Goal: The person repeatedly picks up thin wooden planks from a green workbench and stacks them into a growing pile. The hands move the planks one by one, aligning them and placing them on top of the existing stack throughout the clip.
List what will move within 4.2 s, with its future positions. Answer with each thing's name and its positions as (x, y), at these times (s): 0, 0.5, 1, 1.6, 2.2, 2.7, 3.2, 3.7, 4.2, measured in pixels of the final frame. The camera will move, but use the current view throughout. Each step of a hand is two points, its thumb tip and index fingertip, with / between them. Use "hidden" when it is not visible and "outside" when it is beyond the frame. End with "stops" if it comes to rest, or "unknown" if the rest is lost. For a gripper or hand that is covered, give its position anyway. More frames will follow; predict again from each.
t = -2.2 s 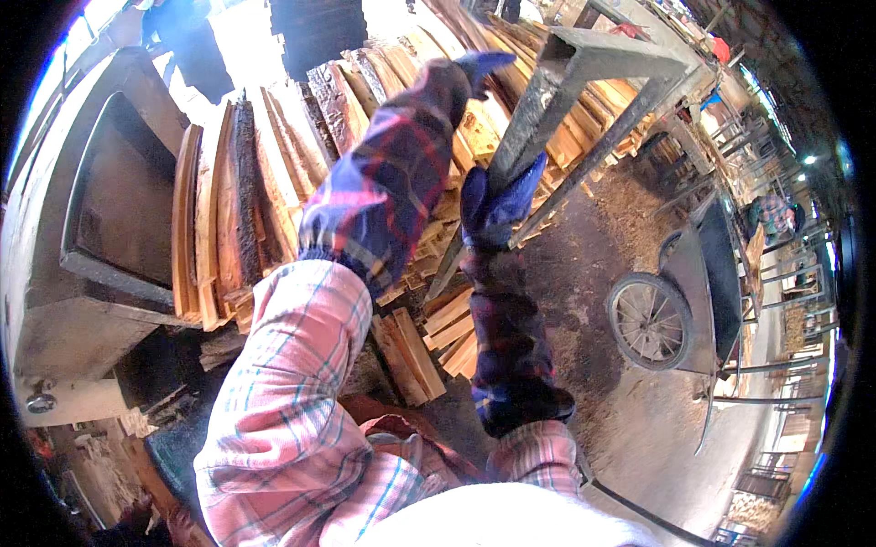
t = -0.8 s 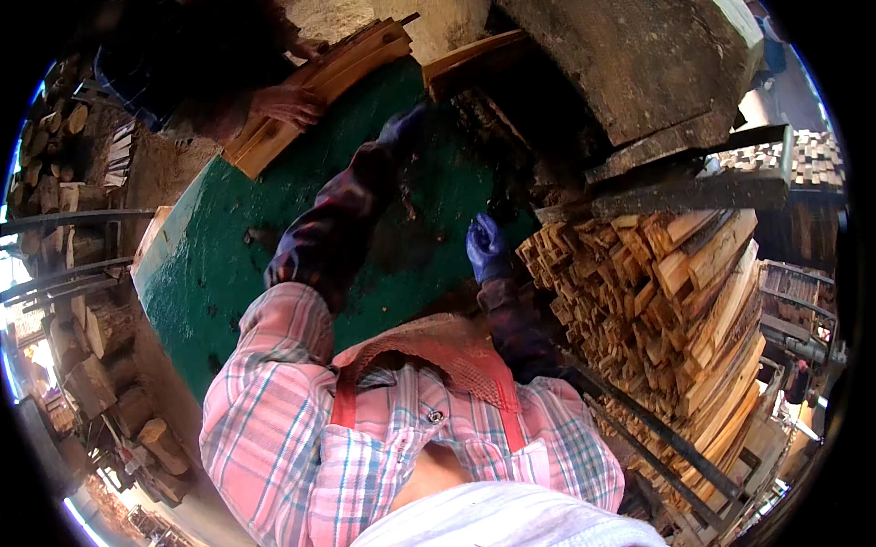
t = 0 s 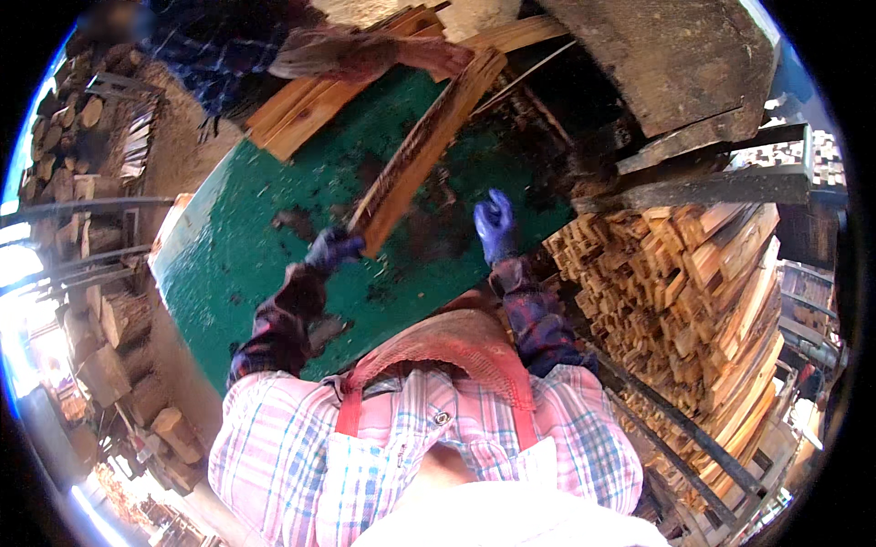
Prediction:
wooden plank with dark bark edge: (427, 148) (490, 195) (761, 382) (740, 347) stops
thin reddish-brown wood strip: hidden hidden hidden hidden hidden hidden hidden (462, 131) (303, 193)
left hand: (361, 239)/(362, 244) (412, 331)/(421, 302) (727, 393)/(739, 380) (603, 311)/(604, 301) (362, 311)/(362, 295) (384, 253)/(372, 233) (391, 262)/(360, 232) (400, 209)/(380, 180) (374, 168)/(350, 146)
right hand: (475, 205)/(484, 194) (453, 234)/(472, 220) (651, 393)/(668, 391) (561, 321)/(576, 307) (390, 294)/(397, 262) (490, 204)/(494, 190) (540, 57)/(557, 53) (420, 188)/(417, 181) (477, 174)/(477, 161)

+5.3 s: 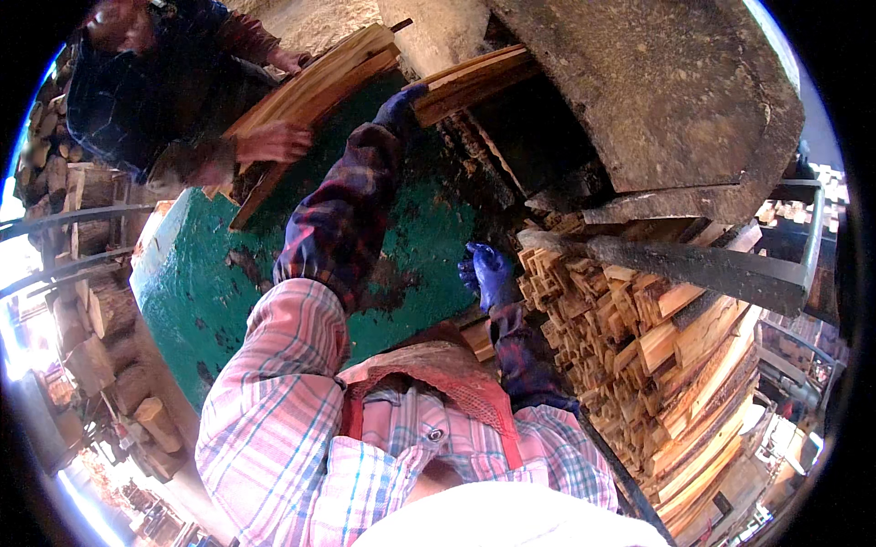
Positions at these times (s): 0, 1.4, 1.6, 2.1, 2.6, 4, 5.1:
light tan wooden plank: (472, 82) (320, 315) (465, 378) (723, 388) (708, 410) hidden hidden
left hand: (426, 93)/(432, 88) (331, 364)/(340, 356) (351, 354)/(363, 346) (435, 357)/(441, 344) (424, 278)/(424, 262) (335, 317)/(337, 300) (352, 295)/(352, 283)
right hand: (476, 250)/(470, 245) (359, 352)/(369, 339) (443, 410)/(468, 397) (708, 411)/(717, 412) (675, 414)/(688, 412) (463, 105)/(476, 106) (428, 81)/(457, 78)

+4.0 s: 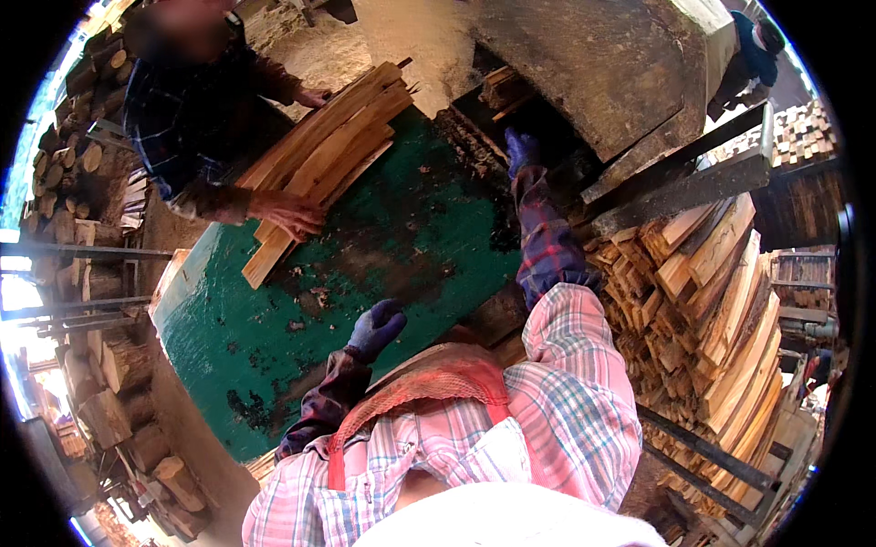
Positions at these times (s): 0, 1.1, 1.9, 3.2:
narrow orange-brown wooden slat: hidden (488, 130) (468, 138) (328, 247)
left hand: (401, 319)/(401, 305) (419, 296)/(415, 287) (414, 301)/(410, 289) (310, 293)/(300, 256)
right hand: (503, 129)/(511, 131) (474, 107)/(495, 106) (444, 125)/(450, 129) (399, 215)/(394, 218)

